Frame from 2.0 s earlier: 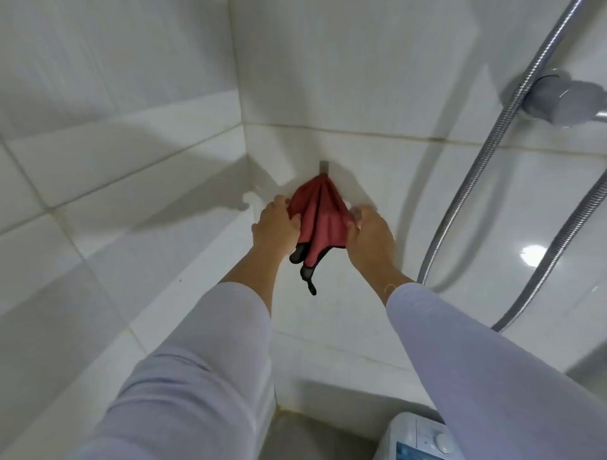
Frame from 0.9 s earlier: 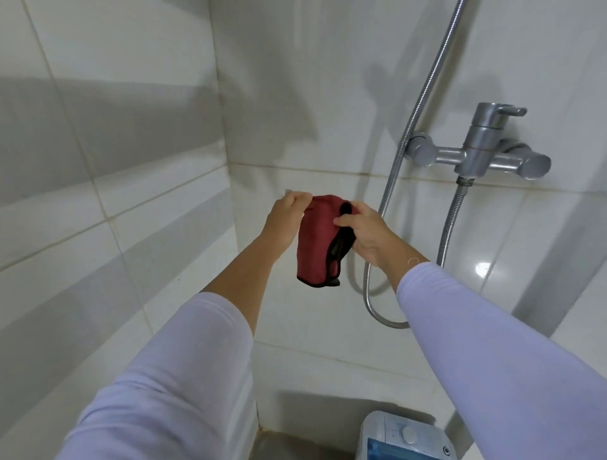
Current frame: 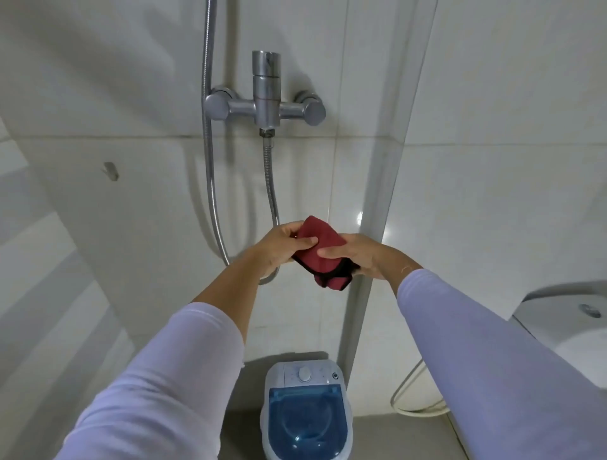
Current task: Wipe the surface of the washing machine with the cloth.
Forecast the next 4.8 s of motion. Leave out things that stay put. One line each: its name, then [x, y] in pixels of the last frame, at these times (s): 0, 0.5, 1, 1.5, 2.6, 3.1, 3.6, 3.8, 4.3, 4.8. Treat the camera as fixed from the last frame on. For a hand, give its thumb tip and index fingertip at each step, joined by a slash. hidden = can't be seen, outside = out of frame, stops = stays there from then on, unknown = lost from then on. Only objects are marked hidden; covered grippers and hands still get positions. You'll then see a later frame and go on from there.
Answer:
red cloth with black trim: [322, 252] [327, 320] [325, 359] [328, 379] [328, 362] [331, 372] [333, 383] [332, 382] [335, 376] [340, 387]
left hand: [319, 242]/[323, 228] [318, 313]/[317, 306] [319, 353]/[319, 342] [313, 375]/[312, 369] [304, 382]/[298, 370] [305, 382]/[299, 372] [305, 382]/[299, 369] [305, 382]/[299, 366] [305, 382]/[298, 369] [301, 382]/[299, 375]
right hand: [315, 252]/[316, 245] [326, 321]/[320, 314] [318, 356]/[317, 352] [324, 378]/[325, 374] [332, 364]/[323, 357] [337, 374]/[325, 369] [340, 383]/[331, 382] [337, 383]/[332, 381] [343, 377]/[330, 373] [346, 390]/[335, 386]

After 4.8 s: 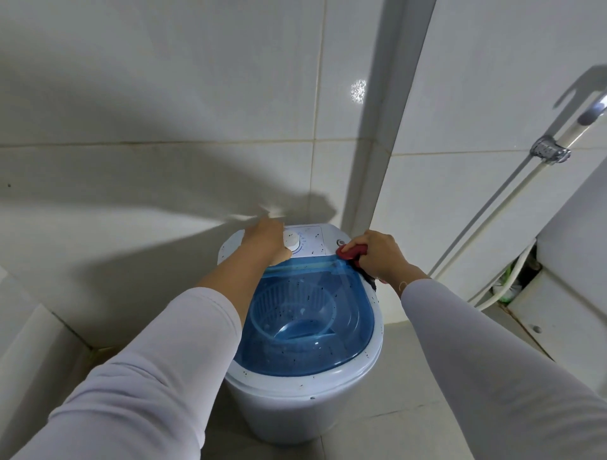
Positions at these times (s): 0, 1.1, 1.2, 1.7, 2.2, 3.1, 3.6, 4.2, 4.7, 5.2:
red cloth with black trim: [352, 253] [385, 307] [387, 314] [396, 321] [379, 363] [297, 401] [315, 329] [239, 364] [259, 364] [228, 341]
left hand: [284, 251]/[279, 242] [284, 305]/[276, 244] [284, 304]/[276, 245] [285, 311]/[264, 248] [273, 344]/[255, 270] [273, 343]/[249, 273] [246, 343]/[186, 306] [274, 386]/[186, 348] [275, 390]/[189, 344] [273, 383]/[190, 337]
right hand: [364, 256]/[343, 253] [385, 308]/[367, 304] [383, 314]/[368, 311] [400, 319]/[376, 308] [384, 361]/[358, 348] [291, 405]/[283, 396] [327, 327]/[290, 325] [250, 362]/[227, 376] [280, 351]/[249, 378] [249, 327]/[213, 349]

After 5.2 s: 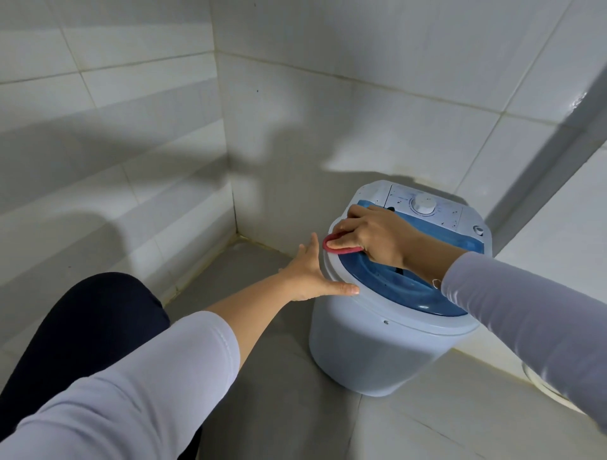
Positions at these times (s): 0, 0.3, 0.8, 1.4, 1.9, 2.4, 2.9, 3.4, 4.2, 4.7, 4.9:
red cloth with black trim: [340, 246] [342, 230] [372, 201] [354, 216] [356, 202] [364, 188] [375, 181] [423, 171] [390, 195] [389, 201] [390, 200]
left hand: [359, 291]/[313, 233] [360, 292]/[315, 232] [351, 255]/[314, 209] [348, 229]/[322, 183] [346, 229]/[327, 183] [346, 227]/[330, 183] [345, 227]/[328, 183] [353, 208]/[334, 171] stops
right hand: [359, 246]/[327, 244] [356, 224]/[327, 221] [383, 200]/[356, 192] [365, 215]/[340, 215] [364, 200]/[346, 197] [375, 184]/[360, 182] [387, 179]/[383, 183] [425, 165]/[411, 162] [401, 195]/[375, 192] [400, 198]/[375, 203] [398, 199]/[380, 206]

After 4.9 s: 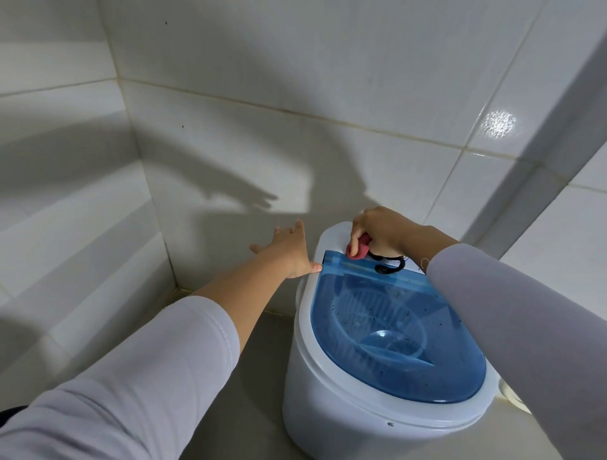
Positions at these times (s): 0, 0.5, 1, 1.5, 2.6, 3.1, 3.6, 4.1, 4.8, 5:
red cloth with black trim: [360, 248] [375, 249] [382, 237] [404, 230] [415, 220] [419, 238] [426, 261] [426, 258] [397, 241] [399, 243]
left hand: [320, 265]/[296, 218] [320, 265]/[301, 216] [320, 266]/[302, 217] [320, 266]/[303, 217] [336, 240]/[336, 199] [344, 249]/[343, 202] stops
right hand: [370, 246]/[351, 255] [386, 242]/[377, 254] [394, 231]/[380, 242] [414, 222]/[393, 232] [431, 214]/[399, 221] [436, 233]/[403, 232] [437, 259]/[414, 251] [443, 255]/[408, 252] [411, 238]/[385, 234] [417, 244]/[385, 242]

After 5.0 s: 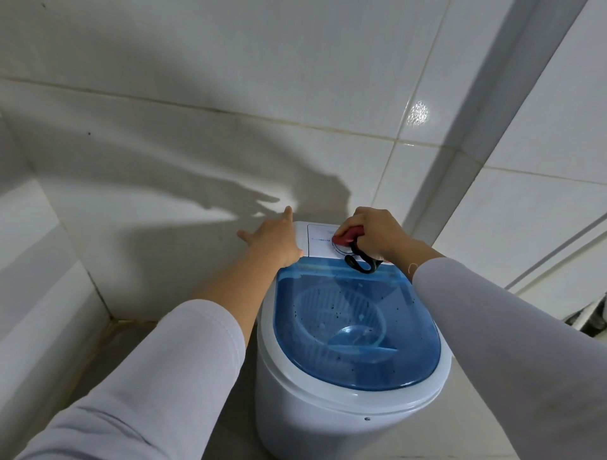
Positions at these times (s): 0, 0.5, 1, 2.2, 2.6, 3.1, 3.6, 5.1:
red cloth with black trim: [350, 237] [367, 243] [347, 220] [278, 271] [303, 272] [337, 274] [379, 276] [273, 289]
left hand: [298, 252]/[286, 203] [297, 250]/[284, 202] [289, 283]/[248, 235] [283, 328]/[235, 265] [282, 326]/[237, 262] [280, 326]/[239, 260] [278, 327]/[238, 259] [284, 323]/[239, 264]
right hand: [367, 236]/[337, 237] [381, 237]/[353, 242] [354, 213]/[339, 210] [287, 267]/[271, 254] [313, 267]/[295, 257] [348, 269]/[329, 262] [388, 275]/[371, 271] [278, 281]/[264, 274]

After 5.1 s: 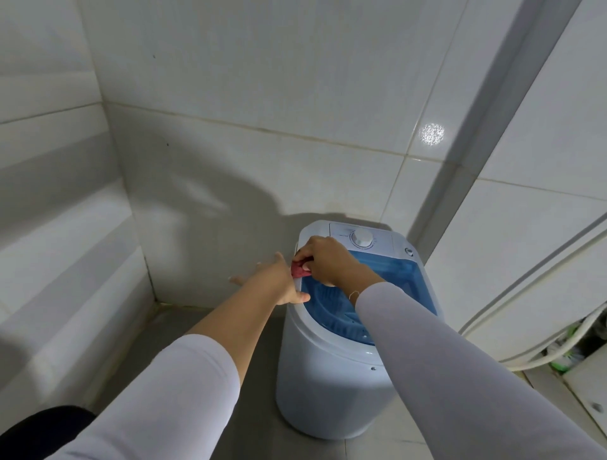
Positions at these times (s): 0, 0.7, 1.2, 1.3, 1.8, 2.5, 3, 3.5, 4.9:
red cloth with black trim: [301, 269] [323, 270] [346, 272] [353, 272] [385, 279] [432, 286] [303, 282] [315, 288] [421, 307]
left hand: [309, 294]/[275, 249] [309, 295]/[275, 250] [308, 295]/[275, 250] [308, 295]/[275, 249] [307, 297]/[274, 249] [306, 295]/[268, 252] [310, 305]/[271, 260] stops
right hand: [306, 262]/[294, 258] [331, 266]/[318, 257] [357, 266]/[342, 260] [361, 267]/[347, 261] [393, 276]/[382, 268] [430, 283]/[428, 284] [307, 280]/[296, 271] [321, 285]/[307, 276] [429, 304]/[414, 303]

